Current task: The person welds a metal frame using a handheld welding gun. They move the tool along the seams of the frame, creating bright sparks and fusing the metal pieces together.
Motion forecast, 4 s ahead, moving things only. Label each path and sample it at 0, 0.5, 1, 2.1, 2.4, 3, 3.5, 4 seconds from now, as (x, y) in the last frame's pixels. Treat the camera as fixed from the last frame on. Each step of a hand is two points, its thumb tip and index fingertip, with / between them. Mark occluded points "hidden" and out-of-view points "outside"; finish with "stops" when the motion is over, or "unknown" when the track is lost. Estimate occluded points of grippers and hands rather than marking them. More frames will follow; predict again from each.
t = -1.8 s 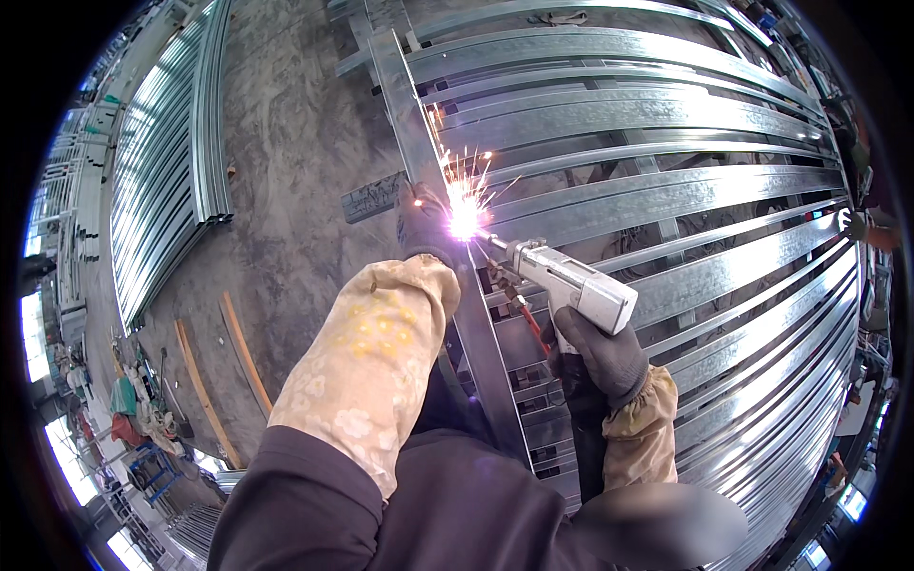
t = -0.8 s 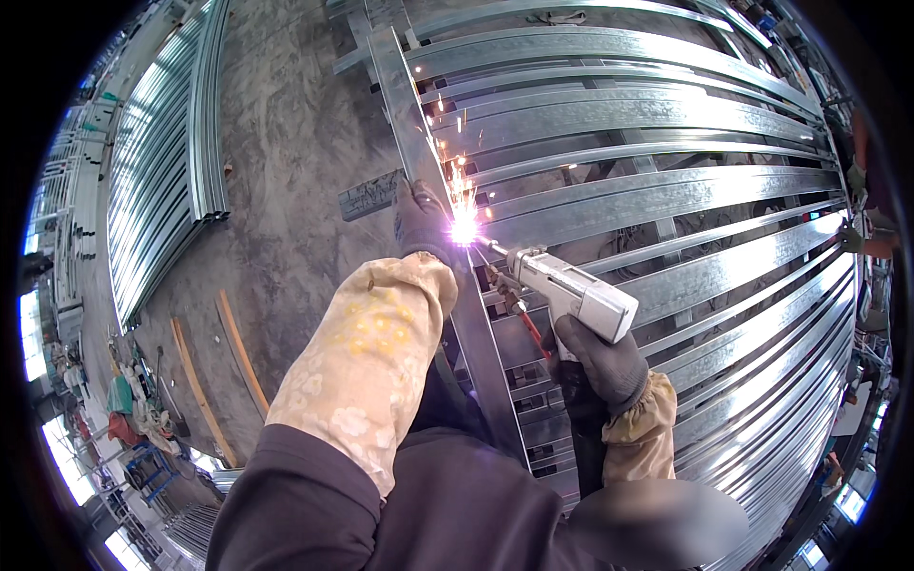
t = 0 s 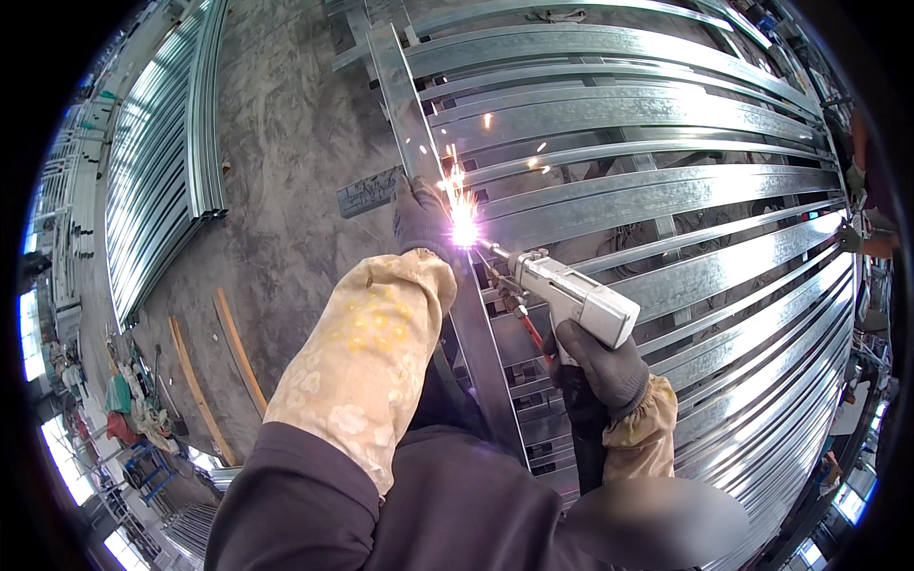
silver handheld welding gun: (574, 295) (573, 299) (574, 302) (574, 308) (576, 310) (577, 312) (577, 315) (579, 283)
right hand: (560, 326)/(551, 335) (560, 330)/(550, 339) (560, 333)/(550, 335) (560, 340)/(552, 350) (562, 344)/(552, 338) (563, 348)/(553, 332) (566, 351)/(556, 325) (573, 314)/(557, 292)

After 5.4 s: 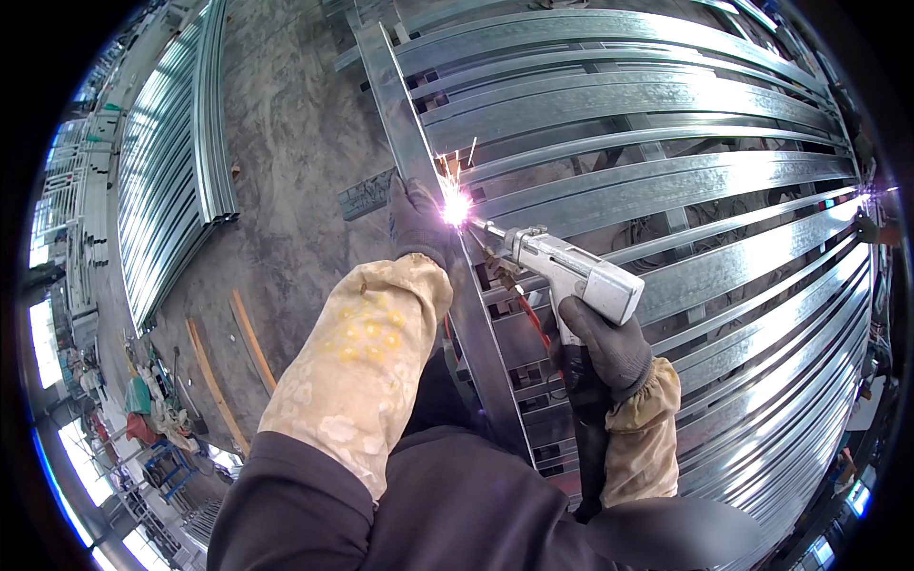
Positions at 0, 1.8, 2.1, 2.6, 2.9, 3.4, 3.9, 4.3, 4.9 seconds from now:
silver handheld welding gun: (573, 273) (579, 288) (580, 291) (579, 295) (577, 296) (590, 305) (571, 304) (564, 305) (560, 307)
left hand: (413, 179)/(399, 180) (413, 179)/(405, 180) (411, 179)/(404, 180) (410, 179)/(403, 180) (414, 181)/(411, 184) (418, 194)/(409, 184) (493, 288)/(512, 296) (497, 285)/(509, 300) (491, 277)/(509, 294)
right hand: (563, 302)/(551, 282) (569, 317)/(556, 308) (569, 319)/(557, 310) (566, 326)/(556, 319) (565, 324)/(554, 314) (579, 343)/(575, 307) (549, 346)/(550, 315) (551, 335)/(541, 317) (544, 337)/(536, 307)

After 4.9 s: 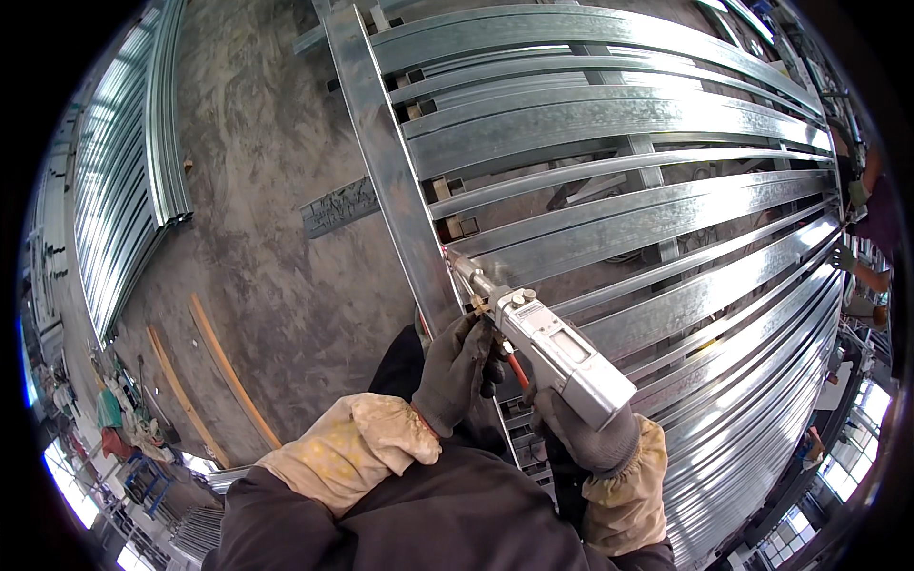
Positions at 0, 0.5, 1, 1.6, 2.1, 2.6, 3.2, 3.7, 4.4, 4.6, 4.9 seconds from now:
right hand: (546, 394)/(538, 364) (543, 389)/(534, 363) (543, 384)/(535, 357) (546, 386)/(537, 363) (542, 394)/(534, 365) (546, 392)/(537, 373) (548, 393)/(538, 376) (540, 408)/(537, 368) stops

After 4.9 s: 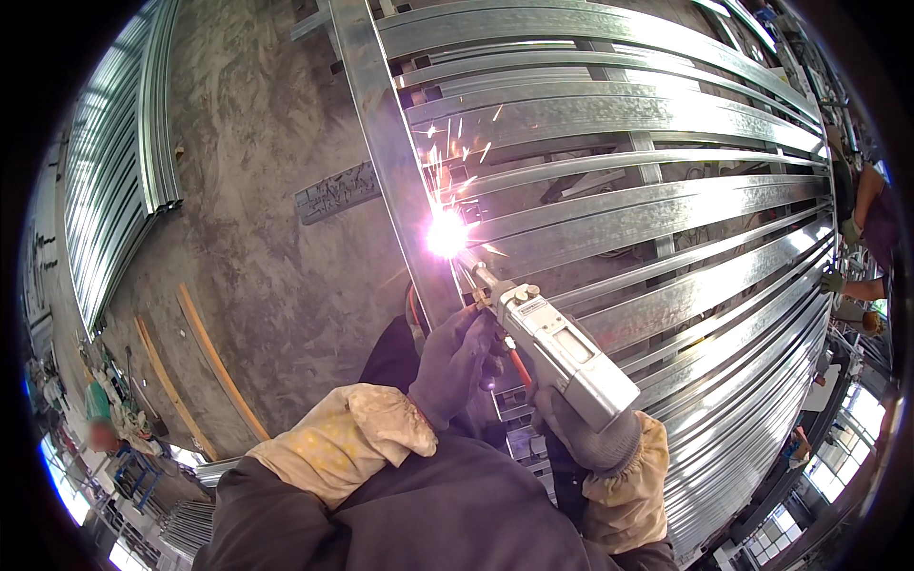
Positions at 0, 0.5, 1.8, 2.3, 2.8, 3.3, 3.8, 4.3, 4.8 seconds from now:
right hand: (537, 403)/(535, 362) (544, 387)/(538, 372) (545, 394)/(538, 377) (539, 412)/(537, 384) (539, 406)/(537, 377) (543, 400)/(535, 372) (541, 412)/(535, 385) stops

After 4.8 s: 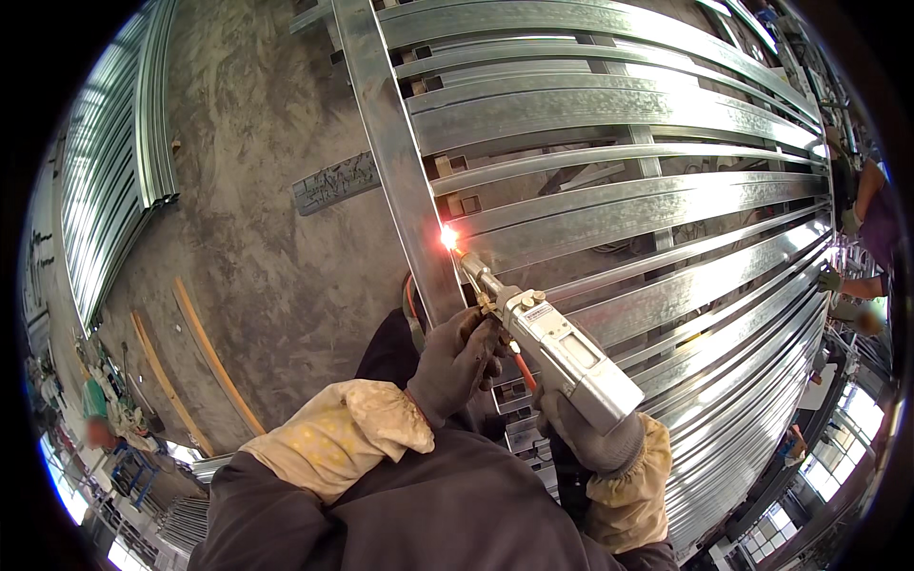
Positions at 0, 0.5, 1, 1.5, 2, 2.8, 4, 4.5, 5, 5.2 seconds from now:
left hand: (488, 320)/(504, 323) (487, 321)/(502, 321) (490, 320)/(501, 323) (489, 321)/(501, 320) (487, 314)/(503, 318) (489, 312)/(504, 315) (488, 308)/(502, 309) (487, 305)/(502, 305) (486, 307)/(500, 299) (487, 305)/(501, 296)
right hand: (550, 396)/(540, 378) (542, 413)/(539, 379) (546, 400)/(538, 374) (548, 394)/(539, 377) (551, 395)/(540, 375) (539, 410)/(534, 377) (536, 402)/(532, 362) (536, 399)/(533, 358) (543, 385)/(536, 363) (540, 396)/(534, 365)

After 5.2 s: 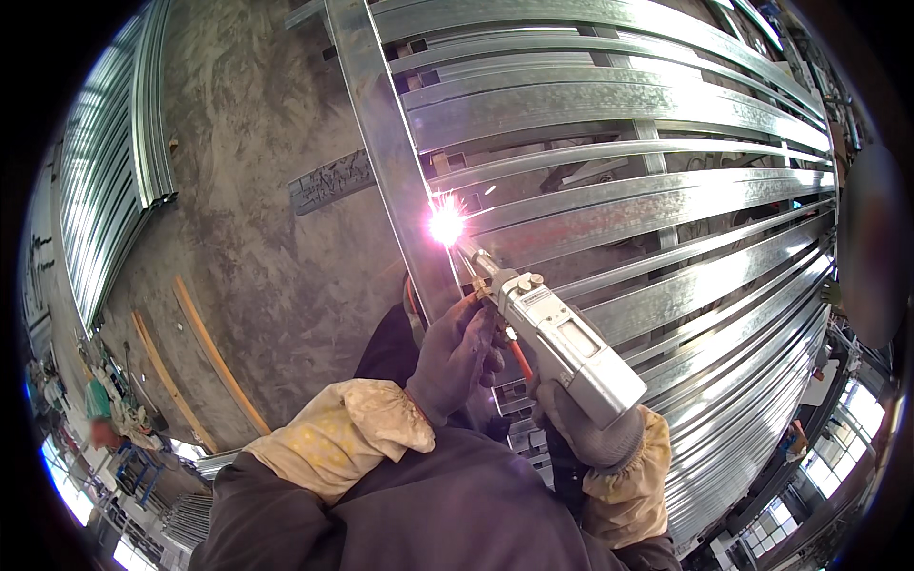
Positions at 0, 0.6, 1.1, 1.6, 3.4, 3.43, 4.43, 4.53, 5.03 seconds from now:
silver handheld welding gun: (564, 347) (563, 345) (569, 347) (569, 350) (572, 349) (572, 349) (570, 350) (570, 350) (592, 356)
left hand: (488, 308)/(502, 297) (487, 306)/(502, 299) (487, 311)/(501, 306) (492, 321)/(501, 307) (492, 321)/(500, 309) (492, 321)/(500, 309) (490, 324)/(499, 310) (488, 317)/(501, 311) (496, 333)/(508, 325)
right hand: (541, 400)/(535, 369) (545, 384)/(537, 364) (540, 398)/(539, 364) (541, 405)/(539, 376) (546, 402)/(543, 377) (545, 403)/(543, 377) (541, 403)/(540, 369) (542, 403)/(540, 370) (579, 397)/(569, 363)

